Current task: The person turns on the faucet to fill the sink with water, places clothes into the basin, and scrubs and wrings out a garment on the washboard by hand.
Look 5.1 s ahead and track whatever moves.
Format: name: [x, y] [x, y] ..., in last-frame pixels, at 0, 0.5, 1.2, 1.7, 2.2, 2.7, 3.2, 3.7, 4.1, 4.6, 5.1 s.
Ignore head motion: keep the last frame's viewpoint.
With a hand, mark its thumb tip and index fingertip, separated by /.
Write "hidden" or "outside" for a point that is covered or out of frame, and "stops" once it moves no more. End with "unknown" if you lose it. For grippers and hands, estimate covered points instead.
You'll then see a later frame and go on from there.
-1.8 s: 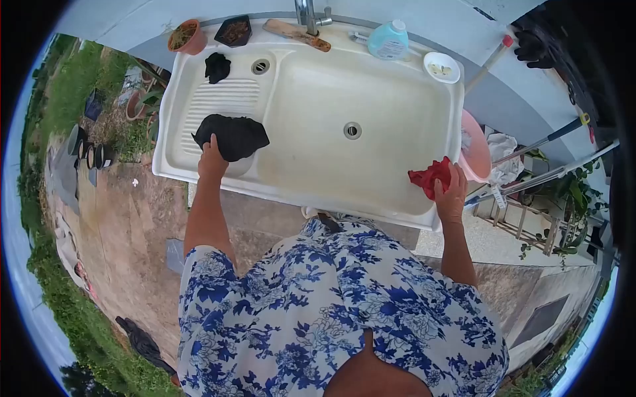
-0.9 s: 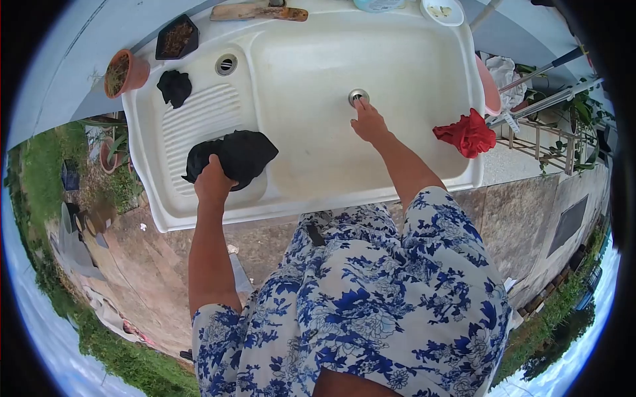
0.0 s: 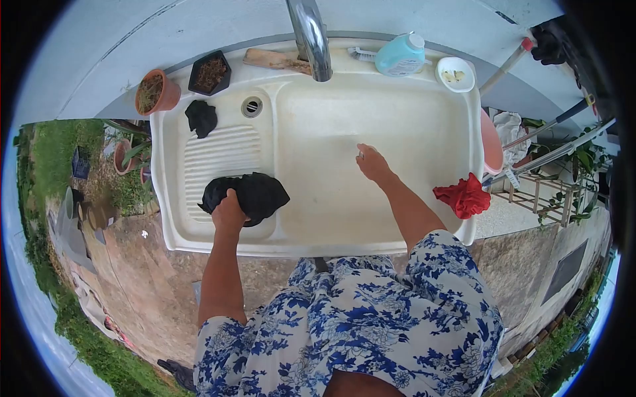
large black garment: [248, 197] [248, 193] [249, 192] [249, 191] [271, 196] [352, 175] [393, 158] [365, 156] [359, 155] [332, 175] [367, 159]
left hand: [246, 216]/[232, 198] [244, 211]/[232, 195] [246, 212]/[233, 195] [246, 211]/[232, 193] [263, 206]/[255, 190] [312, 166]/[304, 156] [251, 182]/[226, 177] [250, 190]/[228, 186] [246, 188]/[225, 186] [247, 188]/[227, 186] [251, 191]/[230, 188]
right hand: [358, 157]/[359, 145] [324, 34]/[319, 22] [336, 126]/[330, 131] [331, 104]/[321, 103] [356, 173]/[350, 171] [408, 161]/[398, 155] [447, 126]/[429, 121] [384, 173]/[414, 152] [345, 190]/[346, 160] [341, 172]/[339, 167] [372, 165]/[402, 148]

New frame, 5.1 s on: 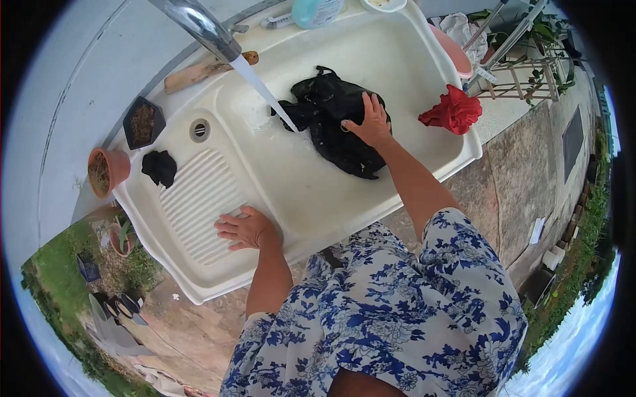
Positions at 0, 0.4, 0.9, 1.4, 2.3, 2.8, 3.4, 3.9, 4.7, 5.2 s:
large black garment: [338, 121] [311, 162] [351, 104] [342, 122] [330, 132] [327, 131] [318, 131] [312, 124] [325, 126] [327, 122]
right hand: [346, 125]/[367, 93] [312, 146]/[315, 147] [399, 102]/[387, 100] [314, 145]/[322, 115] [364, 143]/[379, 119] [317, 121]/[325, 110] [347, 131]/[363, 104] [313, 119]/[318, 105] [316, 149]/[318, 110] [347, 90]/[343, 91]

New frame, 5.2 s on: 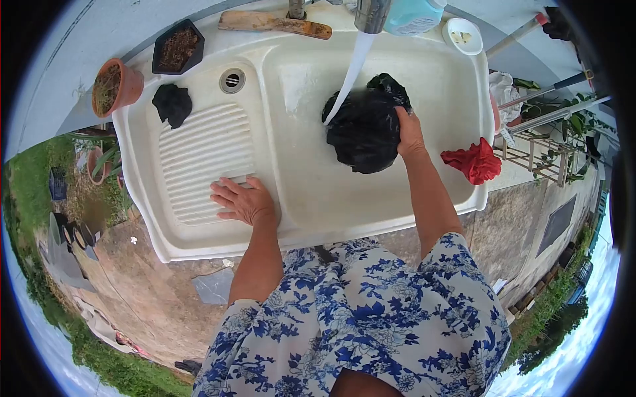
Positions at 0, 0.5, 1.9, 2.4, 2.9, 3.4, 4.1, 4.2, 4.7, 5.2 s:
large black garment: [366, 125] [351, 135] [349, 125] [352, 157] [347, 152] [334, 153] stops
pale lavender garment: hidden hidden hidden hidden hidden hidden [482, 93] [482, 93] [475, 87] [496, 104]
pink plastic basin: [496, 114] [496, 114] [496, 114] [496, 114] [496, 114] [496, 114] [496, 114] [496, 114] [481, 100] [507, 126]
right hand: [398, 104]/[390, 102] [364, 148]/[389, 114] [349, 116]/[358, 104] [362, 161]/[375, 143] [346, 154]/[360, 133] [399, 199]/[403, 182] [495, 143]/[486, 147] [489, 130]/[480, 138] [468, 126]/[462, 127] [495, 161]/[487, 157]

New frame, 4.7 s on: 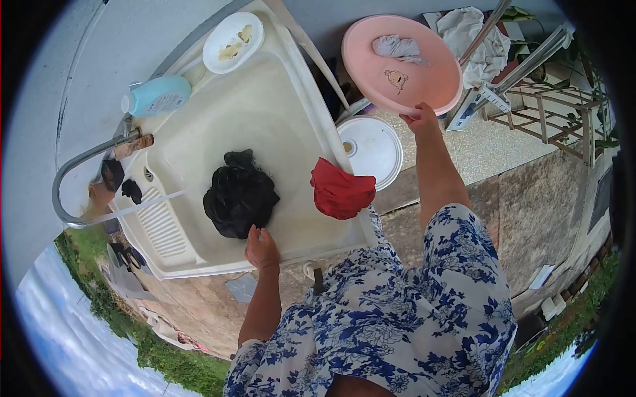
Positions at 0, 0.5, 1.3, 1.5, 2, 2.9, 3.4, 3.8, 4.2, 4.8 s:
pale lavender garment: [397, 48] [413, 64] [209, 149] [183, 196] [226, 172] [212, 166] stops
pink plastic basin: [401, 66] [423, 98] [231, 267] [193, 270] [182, 256] [199, 239] [196, 266] [212, 268] [218, 214] [256, 221]
left hand: [263, 230]/[254, 226] [267, 228]/[260, 225] [213, 265]/[185, 258] [217, 232]/[179, 218] [221, 197]/[223, 189] [196, 204]/[191, 181] [179, 238]/[198, 225] [203, 261]/[212, 237] [234, 264]/[241, 241] [237, 276]/[238, 242]
right hand: [417, 102]/[415, 105] [452, 150]/[445, 144] [363, 296]/[380, 261] [287, 291]/[299, 259] [257, 284]/[265, 255] [315, 330]/[344, 310] [302, 325]/[322, 297] [295, 318]/[314, 293] [251, 343]/[243, 331] [376, 290]/[399, 240]

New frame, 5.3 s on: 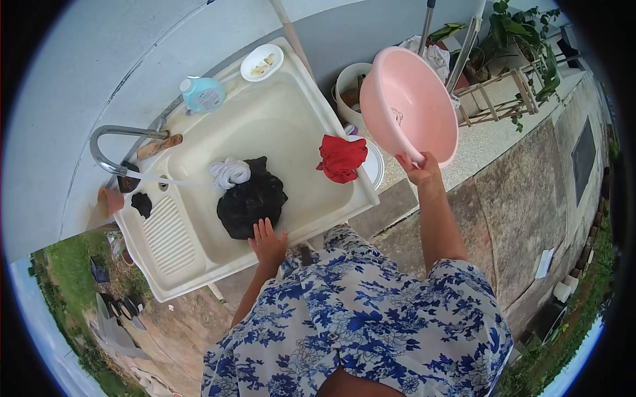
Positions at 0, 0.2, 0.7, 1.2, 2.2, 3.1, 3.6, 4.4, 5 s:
red cloth: [342, 158] [342, 158] [342, 158] [336, 158] [247, 147] stops
pale lavender garment: [231, 173] [231, 173] [231, 173] [231, 173] [231, 173] [248, 153] [227, 159] [224, 170] [250, 161]
pink plastic basin: [409, 107] [391, 107] [369, 91] [363, 91] [363, 91] hidden hidden hidden hidden
left hand: [284, 233]/[266, 219] [284, 232]/[267, 218] [286, 234]/[268, 220] [287, 233]/[270, 220] [192, 252]/[175, 250] [184, 250]/[172, 254] unknown
right hand: [418, 151]/[408, 149] [398, 138]/[389, 139] [382, 110]/[377, 115] [350, 164]/[345, 138] [270, 241]/[274, 218] [248, 155]/[267, 151] [230, 139]/[232, 151] [218, 156]/[224, 156] [250, 153]/[262, 147]

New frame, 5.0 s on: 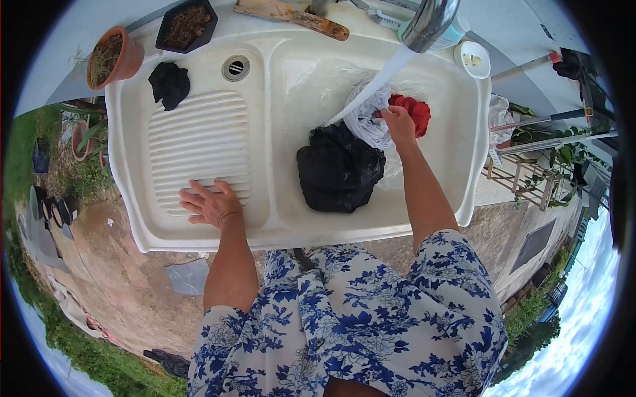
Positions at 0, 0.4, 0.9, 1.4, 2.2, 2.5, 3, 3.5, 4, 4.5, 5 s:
pale lavender garment: [368, 113] [351, 104] [367, 109] [418, 110] [374, 105] [377, 107] [378, 132] [366, 105] [372, 113] [370, 115] [407, 116]
right hand: [383, 110]/[391, 110] [358, 113]/[359, 116] [432, 92]/[427, 93] [496, 113]/[484, 98] [367, 96]/[382, 93] [404, 87]/[396, 92] [378, 140]/[389, 133] [355, 107]/[368, 90] [362, 122]/[378, 113] [374, 131]/[400, 134] [444, 110]/[432, 103]

